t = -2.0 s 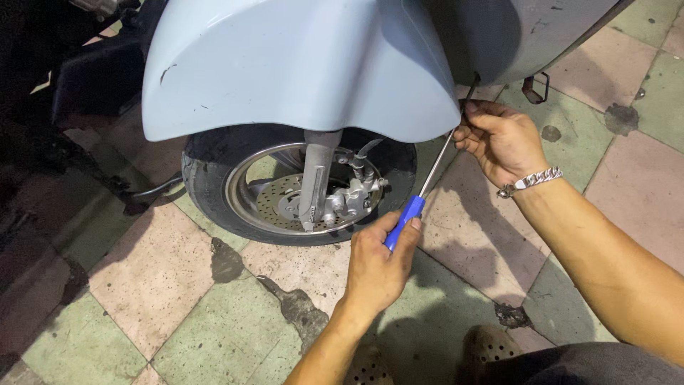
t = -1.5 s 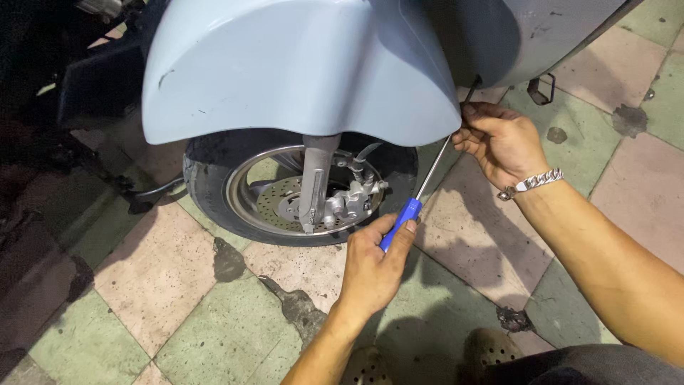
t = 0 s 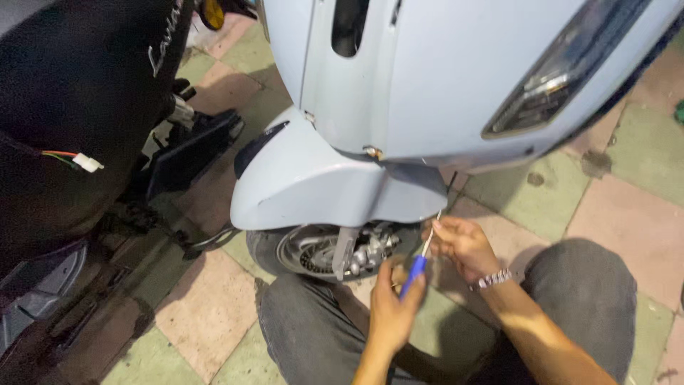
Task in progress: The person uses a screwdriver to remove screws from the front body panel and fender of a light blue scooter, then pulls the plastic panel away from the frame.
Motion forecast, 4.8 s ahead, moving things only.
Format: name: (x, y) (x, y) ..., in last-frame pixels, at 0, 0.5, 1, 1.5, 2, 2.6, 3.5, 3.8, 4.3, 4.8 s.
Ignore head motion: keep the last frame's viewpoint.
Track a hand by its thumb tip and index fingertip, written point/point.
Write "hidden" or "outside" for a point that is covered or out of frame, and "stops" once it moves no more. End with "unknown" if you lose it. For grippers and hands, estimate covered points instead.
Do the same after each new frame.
blue-handled screwdriver: (423, 255) (414, 256) (409, 258) (409, 259) (402, 248) (407, 253) (395, 258) (396, 251) (396, 252) (388, 255)
left hand: (424, 281)/(409, 259) (416, 290)/(405, 280) (393, 273)/(402, 281) (411, 282)/(405, 275) (401, 278)/(394, 267) (385, 274)/(395, 273) (389, 287)/(376, 276) (384, 270)/(385, 263) (366, 278)/(379, 281) (348, 278)/(375, 282)
right hand: (438, 225)/(430, 229) (430, 223)/(422, 228) (427, 231)/(415, 233) (426, 226)/(418, 230) (420, 231)/(411, 232) (419, 230)/(413, 232) (414, 227)/(412, 231) (412, 225)/(408, 229) (415, 225)/(409, 227) (411, 229)/(405, 230)

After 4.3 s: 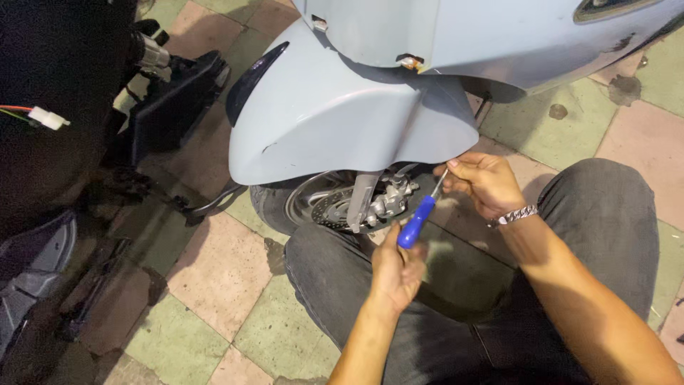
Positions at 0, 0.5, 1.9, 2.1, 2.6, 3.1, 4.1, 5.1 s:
blue-handled screwdriver: (433, 195) (426, 197) (437, 207) (437, 210) (435, 205) (439, 201) (446, 221) (447, 181)
left hand: (405, 225)/(418, 228) (386, 226)/(416, 228) (436, 223)/(427, 227) (422, 217)/(437, 235) (428, 215)/(439, 230) (424, 206)/(439, 216) (438, 228)/(444, 243) (450, 204)/(451, 192)
right hand: (450, 163)/(443, 167) (447, 167)/(439, 170) (455, 171)/(449, 173) (458, 170)/(448, 174) (455, 164)/(450, 165) (486, 101)/(471, 91) (517, 9)/(519, 16) (449, 142)/(436, 155)

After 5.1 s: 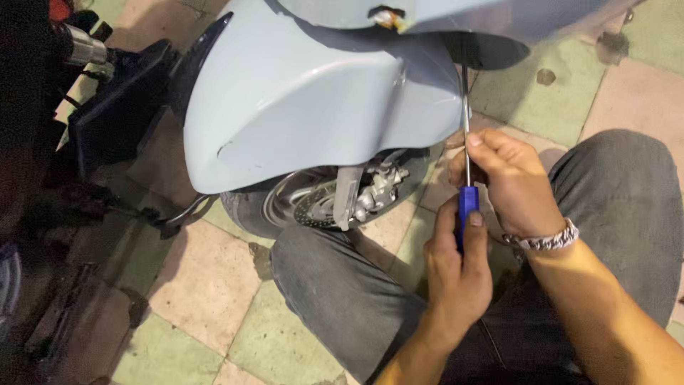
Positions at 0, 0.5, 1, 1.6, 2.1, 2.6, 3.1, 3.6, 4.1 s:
blue-handled screwdriver: (468, 185) (463, 176) (461, 175) (461, 175) (457, 174) (453, 168) (462, 167) stops
left hand: (475, 213)/(474, 197) (470, 205)/(468, 189) (469, 205)/(468, 189) (470, 201)/(438, 182) (468, 190)/(442, 178) (469, 221)/(458, 217) (447, 215)/(466, 223) (488, 228)/(461, 225) (498, 212)/(477, 226)
right hand: (470, 137)/(453, 153) (465, 134)/(445, 143) (464, 134)/(443, 143) (462, 132)/(445, 139) (463, 121)/(439, 129) (457, 127)/(446, 132) (456, 126)/(450, 131) (454, 119)/(449, 125) (452, 112)/(448, 119)

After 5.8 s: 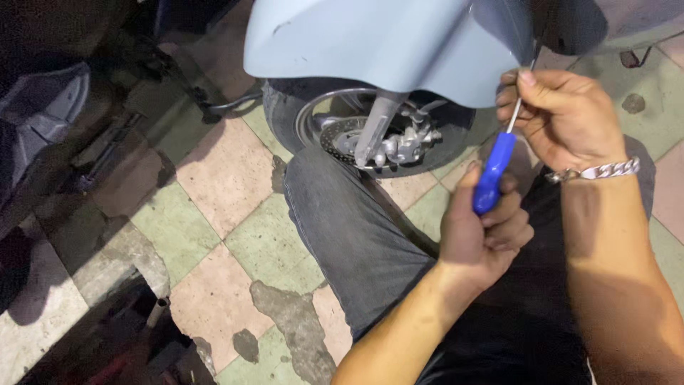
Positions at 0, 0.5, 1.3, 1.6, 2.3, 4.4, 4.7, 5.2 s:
blue-handled screwdriver: (509, 132) (518, 131) (515, 142) (516, 144) (539, 234) (625, 199) (535, 247) (412, 265)
light blue scooter front fender with wheel: (376, 32) (376, 32) (376, 32) (376, 32) (376, 32) (376, 32) (395, 95) (412, 98)
left hand: (490, 177)/(505, 190) (481, 188)/(516, 196) (530, 211)/(478, 168) (480, 193)/(492, 176) (505, 156)/(507, 149) outside (297, 22)/(291, 24) (335, 48)/(333, 67)
right hand: (527, 78)/(512, 84) (538, 83)/(518, 85) (531, 90)/(522, 100) (536, 88)/(514, 92) (539, 190)/(532, 188) (541, 223)/(525, 225) (513, 253)/(496, 243) (402, 242)/(398, 241)

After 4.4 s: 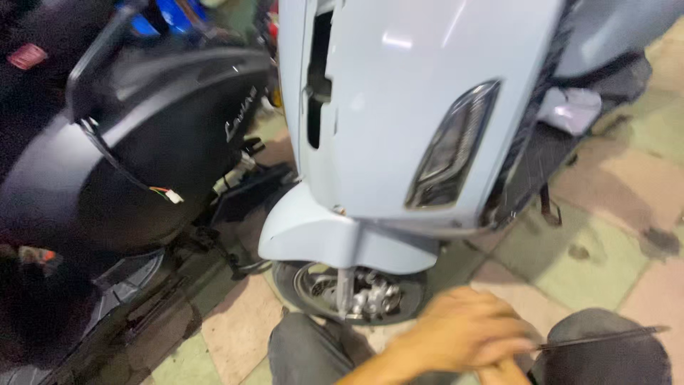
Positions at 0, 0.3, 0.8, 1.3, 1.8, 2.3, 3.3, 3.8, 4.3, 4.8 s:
blue-handled screwdriver: (540, 348) outside outside (281, 307) (318, 252) (329, 238) (324, 241) (334, 241) (321, 245) (319, 244)
light blue scooter front fender with wheel: (337, 237) (348, 258) (357, 261) (353, 305) (328, 288) stops
left hand: (510, 344)/(508, 337) (269, 228)/(270, 223) (294, 239)/(302, 242) (285, 329)/(309, 314) (337, 234)/(343, 234) (343, 226)/(349, 228) (340, 231)/(348, 232) (342, 233)/(342, 235) (328, 246)/(319, 245) (325, 245)/(314, 244)
right hand: (471, 371)/(465, 371) outside outside (296, 288)/(302, 289) (305, 258)/(311, 257) (318, 245)/(319, 241) (320, 247)/(310, 238) (309, 251)/(319, 260) (304, 252)/(320, 255) (300, 246)/(308, 251)

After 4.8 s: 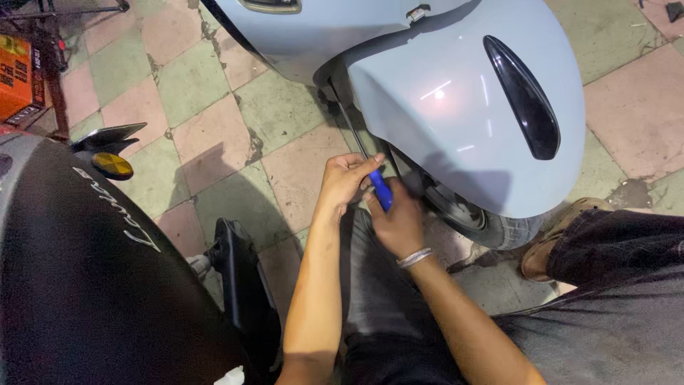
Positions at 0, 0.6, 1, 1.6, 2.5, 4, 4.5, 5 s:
blue-handled screwdriver: (372, 169) (376, 166) (374, 166) (375, 163) (378, 171) (382, 176) (384, 177) (388, 174)
left hand: (380, 156)/(372, 172) (377, 157)/(373, 169) (377, 156)/(372, 170) (376, 155)/(376, 160) (369, 146)/(370, 153) (332, 94)/(335, 91) stops
right hand: (367, 195)/(372, 193) (379, 187)/(371, 189) (382, 184)/(371, 191) (384, 188)/(385, 184) (380, 179)/(379, 180) (379, 190)/(388, 180) (380, 189)/(388, 183) (382, 187)/(390, 187)

